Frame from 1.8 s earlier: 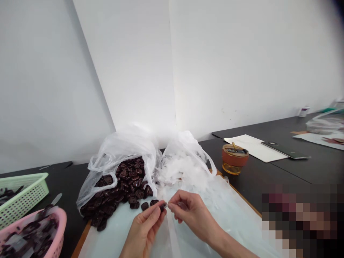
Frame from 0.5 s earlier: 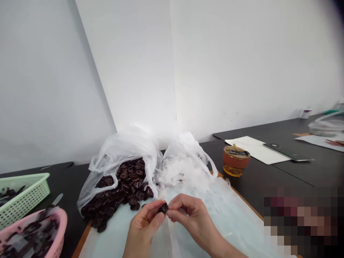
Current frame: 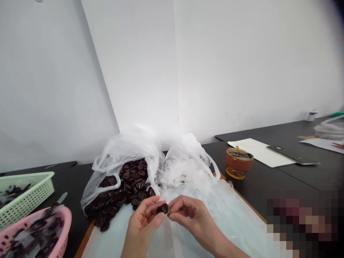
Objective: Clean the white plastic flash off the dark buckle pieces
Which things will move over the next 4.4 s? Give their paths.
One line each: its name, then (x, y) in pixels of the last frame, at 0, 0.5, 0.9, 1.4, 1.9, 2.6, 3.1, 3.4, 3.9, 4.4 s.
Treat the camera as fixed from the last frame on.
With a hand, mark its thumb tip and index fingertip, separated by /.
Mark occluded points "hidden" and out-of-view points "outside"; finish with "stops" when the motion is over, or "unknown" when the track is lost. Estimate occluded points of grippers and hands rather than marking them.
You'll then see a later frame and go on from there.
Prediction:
dark buckle piece: (163, 209) (165, 216) (167, 215) (168, 220) (171, 220) (166, 212) (168, 214) (167, 214) (168, 215) (167, 218)
translucent white plastic strip: (168, 211) (168, 216) (169, 217) (171, 218) (172, 217) (168, 213) hidden hidden hidden hidden
left hand: (163, 211)/(159, 198) (168, 220)/(162, 199) (168, 215)/(166, 208) (169, 217)/(170, 212) (170, 218)/(170, 211) (168, 213)/(166, 205) (171, 219)/(168, 209) (172, 219)/(167, 208) (165, 214)/(166, 208) (167, 212)/(164, 208)
right hand: (169, 214)/(172, 215) (171, 212)/(164, 213) (168, 217)/(168, 221) (173, 207)/(175, 215) (170, 207)/(173, 208) (172, 213)/(168, 218) (173, 217)/(169, 222) (172, 217)/(167, 223) (170, 219)/(166, 220) (169, 221)/(165, 225)

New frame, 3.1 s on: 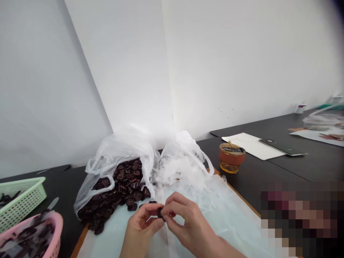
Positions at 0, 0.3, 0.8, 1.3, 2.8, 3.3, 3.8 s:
dark buckle piece: (161, 213) (160, 213) (161, 214) (160, 216) (104, 186) hidden hidden
left hand: (164, 217)/(162, 207) (164, 218)/(160, 207) (158, 213)/(159, 206) (160, 211)/(158, 206) (116, 194)/(116, 196) (139, 198)/(140, 196) (148, 212)/(154, 209)
right hand: (166, 216)/(161, 221) (164, 216)/(160, 221) (163, 218)/(159, 218) (162, 220)/(158, 224) (183, 195)/(182, 196) (191, 221)/(186, 213) (197, 215)/(188, 217)

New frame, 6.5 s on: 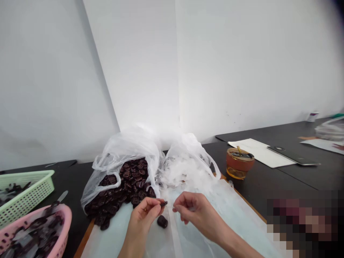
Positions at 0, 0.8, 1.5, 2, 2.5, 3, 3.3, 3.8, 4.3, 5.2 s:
dark buckle piece: (163, 204) (165, 205) (167, 208) (166, 207) (152, 198) (155, 199) (155, 199) (149, 195) (166, 206) (168, 208)
translucent white plastic strip: (174, 210) (173, 210) (171, 214) (170, 213) (161, 213) (169, 227) (172, 223) (171, 216) (171, 208) (171, 210)
left hand: (161, 203)/(160, 206) (163, 205)/(161, 207) (166, 212)/(163, 216) (167, 211)/(163, 209) (156, 201)/(154, 197) (157, 203)/(156, 198) (157, 203)/(157, 198) (150, 197)/(149, 193) (163, 205)/(165, 204) (167, 212)/(163, 215)
right hand: (179, 208)/(176, 213) (177, 207)/(175, 212) (175, 211)/(173, 217) (174, 209)/(172, 214) (176, 207)/(172, 205) (170, 231)/(167, 211) (170, 224)/(168, 215) (170, 213)/(174, 216) (175, 206)/(174, 212) (172, 211)/(174, 217)

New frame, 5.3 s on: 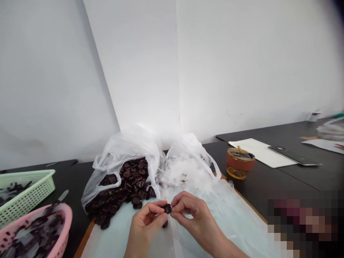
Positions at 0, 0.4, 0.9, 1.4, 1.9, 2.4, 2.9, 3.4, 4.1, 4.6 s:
dark buckle piece: (168, 209) (168, 211) (165, 215) (165, 214) (166, 212) (170, 219) (171, 217) (169, 212) (168, 211) (168, 217)
translucent white plastic strip: (171, 211) hidden hidden hidden hidden (172, 225) (174, 216) (171, 213) (169, 211) hidden
left hand: (167, 213)/(164, 215) (167, 216)/(164, 217) (168, 219)/(158, 203) (168, 219)/(160, 203) (167, 213)/(163, 206) (170, 217)/(169, 213) (169, 216)/(169, 210) (169, 213)/(167, 205) (172, 216)/(168, 207) (169, 215)/(165, 208)
right hand: (171, 212)/(174, 220) (168, 218)/(176, 222) (169, 223)/(163, 216) (168, 222)/(165, 222) (172, 219)/(168, 223) (175, 211)/(173, 218) (174, 201)/(177, 205) (171, 211)/(172, 208) (172, 216)/(166, 219) (171, 218)/(167, 224)

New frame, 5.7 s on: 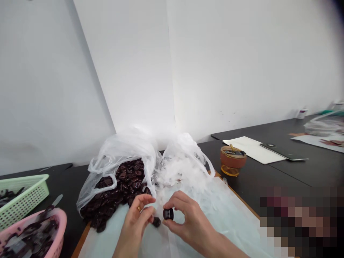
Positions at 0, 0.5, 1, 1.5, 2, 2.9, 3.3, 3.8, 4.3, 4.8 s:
dark buckle piece: (156, 222) (156, 222) (156, 222) (156, 222) (156, 222) (152, 207) (153, 206) stops
translucent white plastic strip: hidden hidden (176, 199) (171, 211) (176, 202) (166, 207) (166, 209) (166, 207) stops
left hand: (154, 205)/(152, 202) (82, 194)/(94, 186) (152, 200)/(152, 202) (175, 219)/(172, 222) (151, 219)/(155, 212) (155, 204)/(153, 199) (156, 206)/(153, 201) (156, 204)/(151, 201) (154, 204)/(151, 207) (155, 207)/(151, 211)
right hand: (167, 221)/(164, 213) (190, 194)/(185, 197) (180, 197)/(177, 203) (168, 199)/(170, 205) (174, 193)/(176, 199) (172, 208)/(169, 212) (173, 210)/(168, 214) (172, 208)/(169, 213) (170, 205)/(169, 210) (172, 207)/(170, 212)

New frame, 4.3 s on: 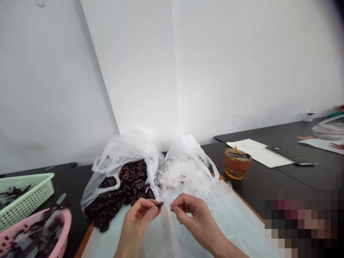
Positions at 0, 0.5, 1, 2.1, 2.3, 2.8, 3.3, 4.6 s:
dark buckle piece: (160, 204) (160, 205) (163, 206) (166, 209) (166, 209) (168, 212) (169, 222) (165, 209)
translucent white plastic strip: (171, 209) (171, 208) (169, 205) (170, 210) (170, 210) (172, 214) (177, 222) (170, 208)
left hand: (158, 206)/(155, 208) (159, 208)/(155, 213) (161, 207)/(157, 213) (164, 209)/(161, 216) (164, 210)/(161, 216) (166, 211)/(163, 216) (169, 218)/(165, 224) (165, 210)/(161, 214)
right hand: (174, 207)/(173, 213) (176, 209)/(174, 214) (176, 209)/(168, 207) (175, 211)/(175, 218) (175, 209)/(174, 215) (175, 214)/(169, 215) (178, 225)/(176, 228) (176, 209)/(173, 215)

